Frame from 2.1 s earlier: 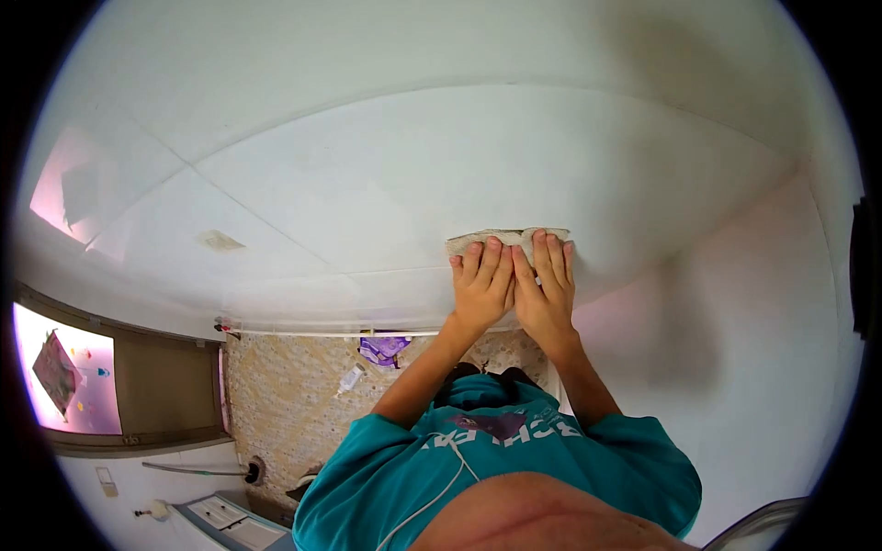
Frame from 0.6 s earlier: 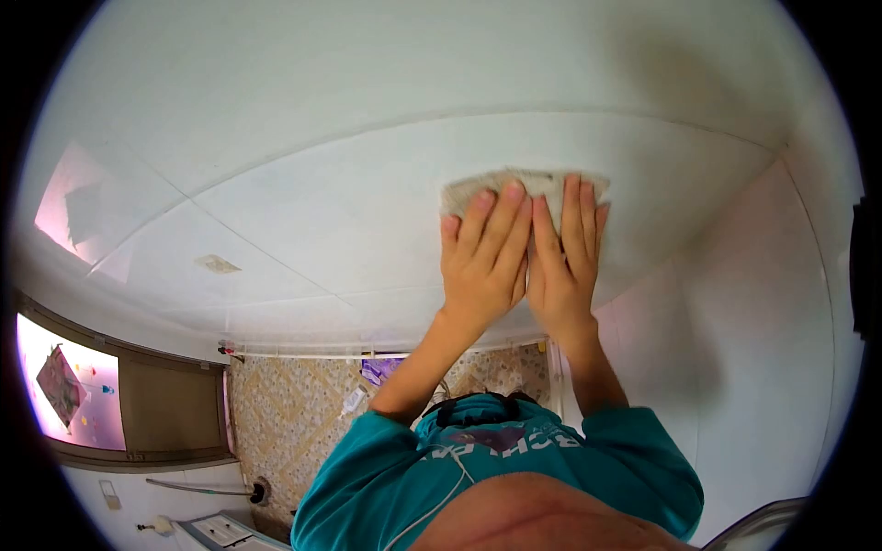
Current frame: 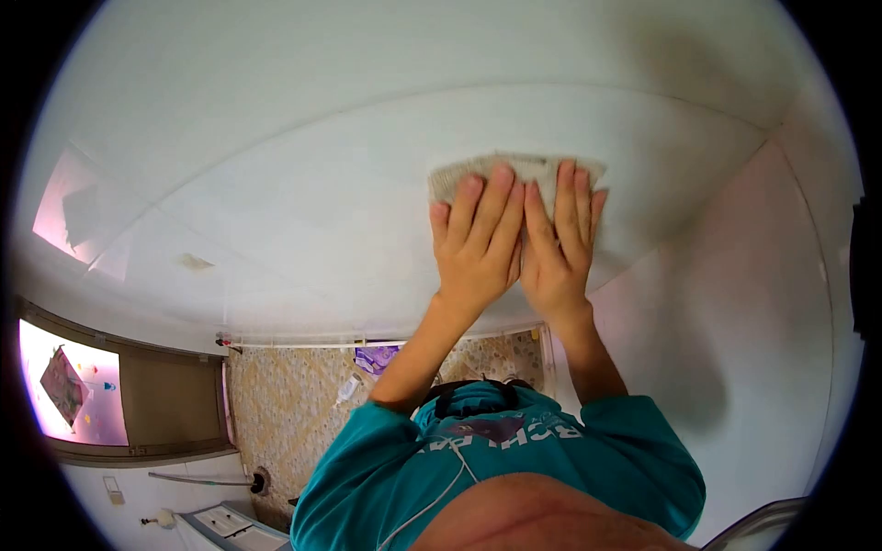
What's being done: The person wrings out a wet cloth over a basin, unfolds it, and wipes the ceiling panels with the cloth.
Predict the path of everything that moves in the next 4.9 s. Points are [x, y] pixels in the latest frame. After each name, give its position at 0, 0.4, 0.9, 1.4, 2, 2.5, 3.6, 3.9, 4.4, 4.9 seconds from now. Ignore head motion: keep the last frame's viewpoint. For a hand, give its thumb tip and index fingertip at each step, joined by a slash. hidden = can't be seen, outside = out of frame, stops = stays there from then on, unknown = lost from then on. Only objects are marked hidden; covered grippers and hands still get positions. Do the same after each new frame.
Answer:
beige folded cloth: [517, 183] [526, 243] [566, 146] [573, 221] [615, 196] [671, 148] [681, 163] [660, 192] [721, 229] [770, 197]
left hand: [513, 221]/[510, 181] [520, 266]/[518, 238] [564, 191]/[574, 147] [564, 252]/[568, 222] [601, 228]/[606, 196] [667, 185]/[677, 145] [670, 199]/[681, 165] [648, 223]/[660, 191] [708, 266]/[719, 232] [764, 222]/[774, 181]
right hand: [527, 222]/[523, 186] [530, 269]/[529, 242] [584, 192]/[588, 144] [574, 245]/[577, 219] [618, 223]/[619, 194] [680, 179]/[688, 141] [686, 193]/[698, 159] [669, 218]/[675, 187] [703, 282]/[719, 244] [743, 246]/[766, 206]

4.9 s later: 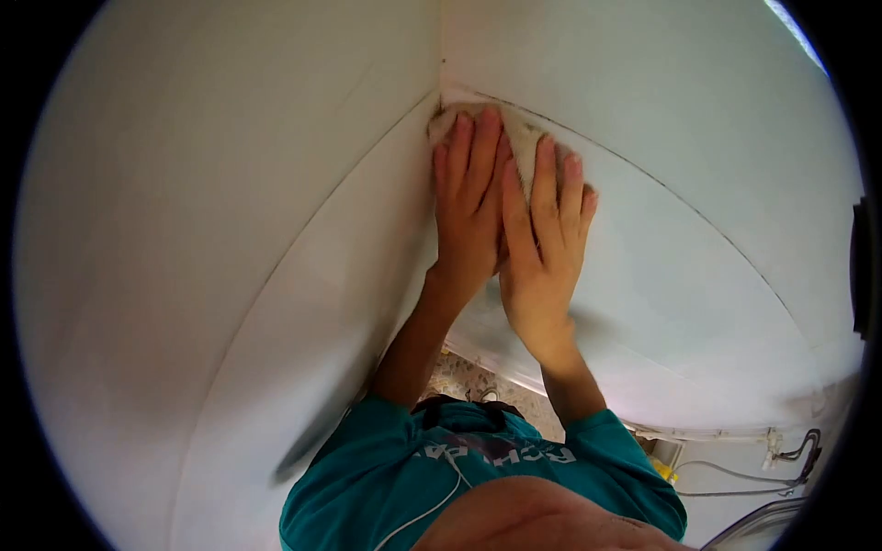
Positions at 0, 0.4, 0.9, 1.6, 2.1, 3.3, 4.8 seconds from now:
beige folded cloth: [507, 149] [519, 222] [552, 228] [574, 250] [586, 238] [656, 288] [566, 292]
left hand: [519, 178]/[500, 128] [528, 247]/[520, 212] [558, 259]/[562, 229] [582, 279]/[590, 251] [594, 269]/[602, 240] [653, 311]/[667, 288] [570, 308]/[572, 292]
right hand: [516, 222]/[508, 170] [532, 278]/[525, 243] [551, 284]/[559, 252] [580, 295]/[593, 266] [593, 290]/[606, 257] [655, 321]/[672, 295] [569, 332]/[578, 305]

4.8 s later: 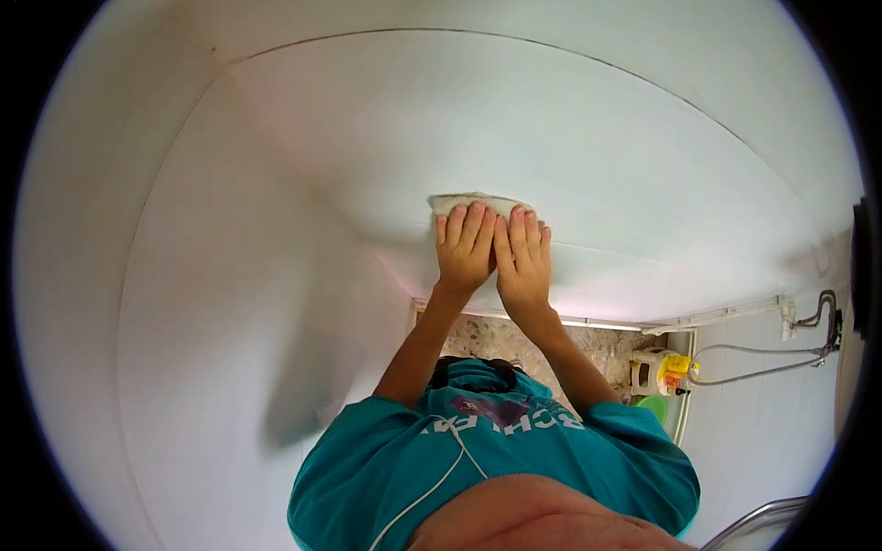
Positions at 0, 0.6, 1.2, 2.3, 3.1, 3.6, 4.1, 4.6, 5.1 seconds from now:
beige folded cloth: [484, 209] [371, 173] [536, 212] [685, 193] [730, 200] [683, 221] [697, 189] [623, 203] [643, 116]
left hand: [496, 224]/[490, 208] [400, 198]/[356, 170] [539, 236]/[537, 208] [686, 220]/[695, 189] [728, 225]/[739, 201] [685, 241]/[694, 225] [692, 217]/[704, 191] [622, 226]/[628, 201] [643, 153]/[652, 110]
right hand: [503, 250]/[499, 219] [398, 216]/[378, 181] [553, 250]/[553, 220] [685, 226]/[702, 195] [724, 229]/[743, 202] [681, 252]/[697, 228] [695, 225]/[713, 193] [628, 242]/[640, 210] [647, 170]/[656, 121]

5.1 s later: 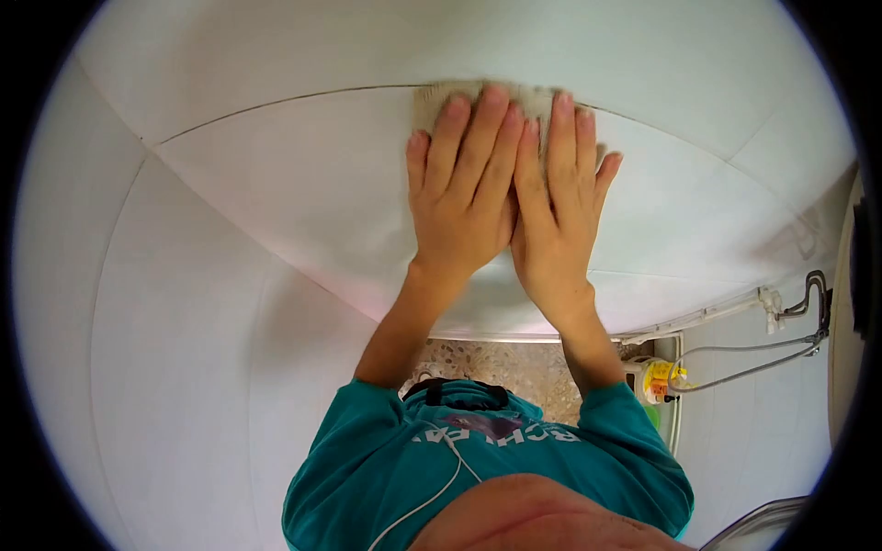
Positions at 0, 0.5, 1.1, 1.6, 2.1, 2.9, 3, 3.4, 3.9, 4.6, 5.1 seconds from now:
beige folded cloth: [503, 121] [487, 232] [600, 189] [626, 245] [732, 183] [740, 200] [731, 208] [690, 243] [719, 233] [746, 225] [689, 262]
left hand: [509, 160]/[508, 112] [490, 252]/[487, 223] [605, 223]/[616, 183] [624, 262]/[634, 241] [732, 213]/[746, 192] [739, 229]/[753, 208] [730, 236]/[742, 215] [686, 262]/[700, 244] [711, 257]/[726, 240] [737, 250]/[753, 233] [675, 290]/[691, 276]
right hand: [523, 177]/[518, 122] [494, 261]/[498, 230] [613, 220]/[625, 188] [630, 261]/[642, 241] [728, 214]/[746, 189] [736, 227]/[756, 204] [726, 232]/[745, 211] [689, 259]/[705, 240] [717, 254]/[732, 235] [740, 247]/[758, 228] [690, 278]/[705, 264]

